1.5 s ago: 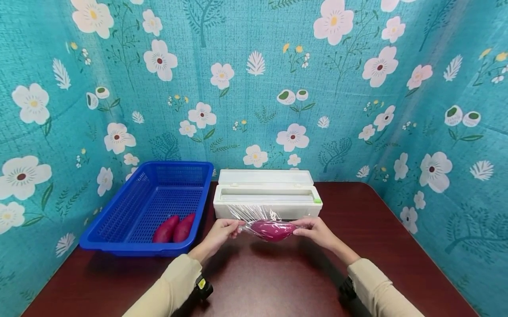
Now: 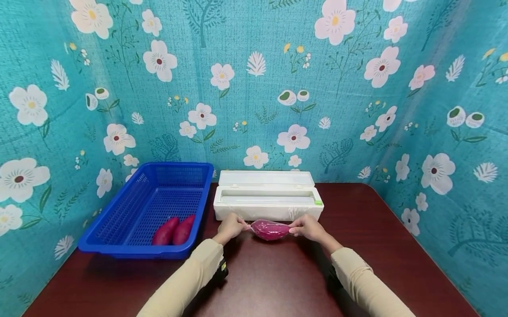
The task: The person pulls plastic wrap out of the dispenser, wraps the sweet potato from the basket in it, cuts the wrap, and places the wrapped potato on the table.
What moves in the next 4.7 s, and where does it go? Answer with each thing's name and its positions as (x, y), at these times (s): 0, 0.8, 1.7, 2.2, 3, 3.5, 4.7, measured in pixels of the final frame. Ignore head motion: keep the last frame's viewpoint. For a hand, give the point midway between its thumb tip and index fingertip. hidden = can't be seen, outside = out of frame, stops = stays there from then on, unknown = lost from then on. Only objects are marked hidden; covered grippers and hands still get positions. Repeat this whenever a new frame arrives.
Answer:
purple sweet potato in plastic wrap: (270, 231) (272, 233) (283, 231) stops
left hand: (253, 228) (255, 228) (272, 222) (290, 221) (318, 199) (324, 201) (322, 202)
right hand: (293, 231) (297, 230) (320, 200) stops

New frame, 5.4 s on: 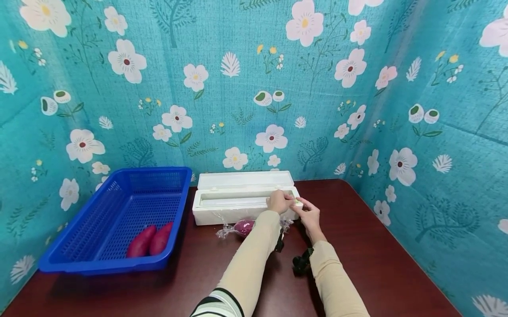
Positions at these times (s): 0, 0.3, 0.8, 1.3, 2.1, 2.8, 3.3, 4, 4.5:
green slide cutter: (298, 203) (297, 202) (283, 203) (281, 202) (277, 202) (252, 203) (247, 203) (222, 204) (220, 203)
left hand: (299, 201) (297, 202) (286, 203) (284, 203) (281, 203) (254, 203) (246, 203) (224, 203) (225, 203)

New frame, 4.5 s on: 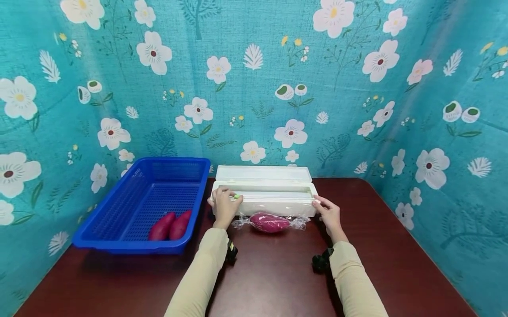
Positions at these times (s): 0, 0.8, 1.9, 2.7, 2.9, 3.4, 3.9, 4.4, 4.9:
purple sweet potato in plastic wrap: (270, 223) (270, 223) (270, 223) (260, 231) (258, 233) (261, 241) (263, 263) (265, 266) (265, 266)
green slide cutter: (237, 196) (221, 196) (217, 198) stops
left hand: (243, 197) (228, 194) (251, 213) (254, 220) (255, 222) (255, 229) (254, 243) (254, 244) (265, 242)
right hand: (318, 198) (319, 198) (316, 208) (298, 221) (293, 222) (291, 229) (293, 237) stops

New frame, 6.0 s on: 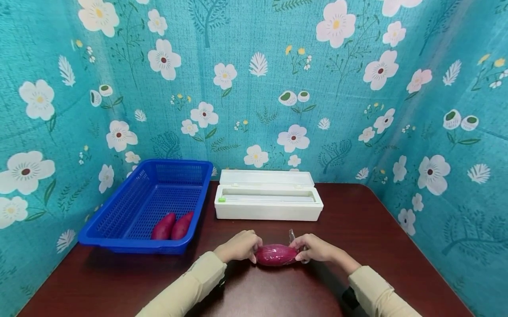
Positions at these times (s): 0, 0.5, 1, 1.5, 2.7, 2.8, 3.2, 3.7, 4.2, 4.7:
purple sweet potato in plastic wrap: (276, 255) (278, 253) (278, 248) (276, 245) (301, 209) (310, 204) (343, 196) (350, 205) (351, 211) (353, 213)
left hand: (263, 257) (262, 254) (267, 254) (267, 247) (266, 232) (267, 234) (268, 239) (269, 243) stops
right hand: (296, 256) (301, 255) (297, 250) (290, 249) (319, 216) (328, 211) (357, 206) (361, 215) (365, 219) (366, 221)

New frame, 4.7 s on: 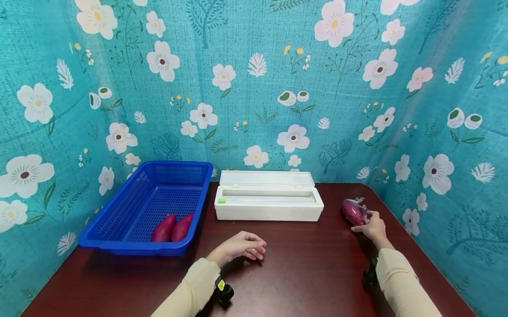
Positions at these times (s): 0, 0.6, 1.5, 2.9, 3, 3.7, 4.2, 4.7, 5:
left hand: (268, 246) (265, 238) (238, 203) (231, 192) (232, 193) (234, 191) (232, 192) (232, 187) (231, 185)
right hand: (367, 221) (360, 204) (314, 202) (314, 197) (314, 197) (314, 196) (315, 194) (314, 189) (315, 186)

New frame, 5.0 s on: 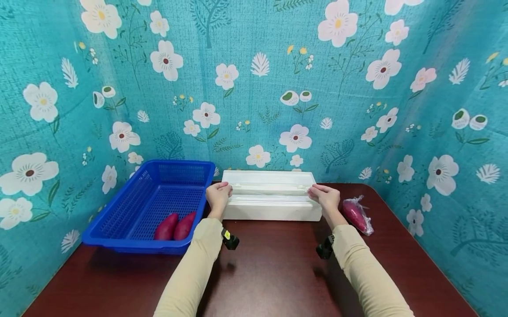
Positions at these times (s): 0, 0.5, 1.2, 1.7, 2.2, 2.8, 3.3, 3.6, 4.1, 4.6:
clear plastic wrap sheet: (271, 193) (272, 191) (273, 188) (273, 185) (274, 183) (276, 181) (277, 179) (277, 177) (278, 174) (280, 171)
left hand: (233, 184) (234, 181) (235, 174) (236, 170) (236, 164) (237, 158) (238, 153) (237, 150) (236, 146) (234, 143)
right hand: (317, 186) (319, 183) (321, 176) (325, 172) (327, 167) (328, 160) (331, 154) (334, 151) (339, 145) (346, 142)

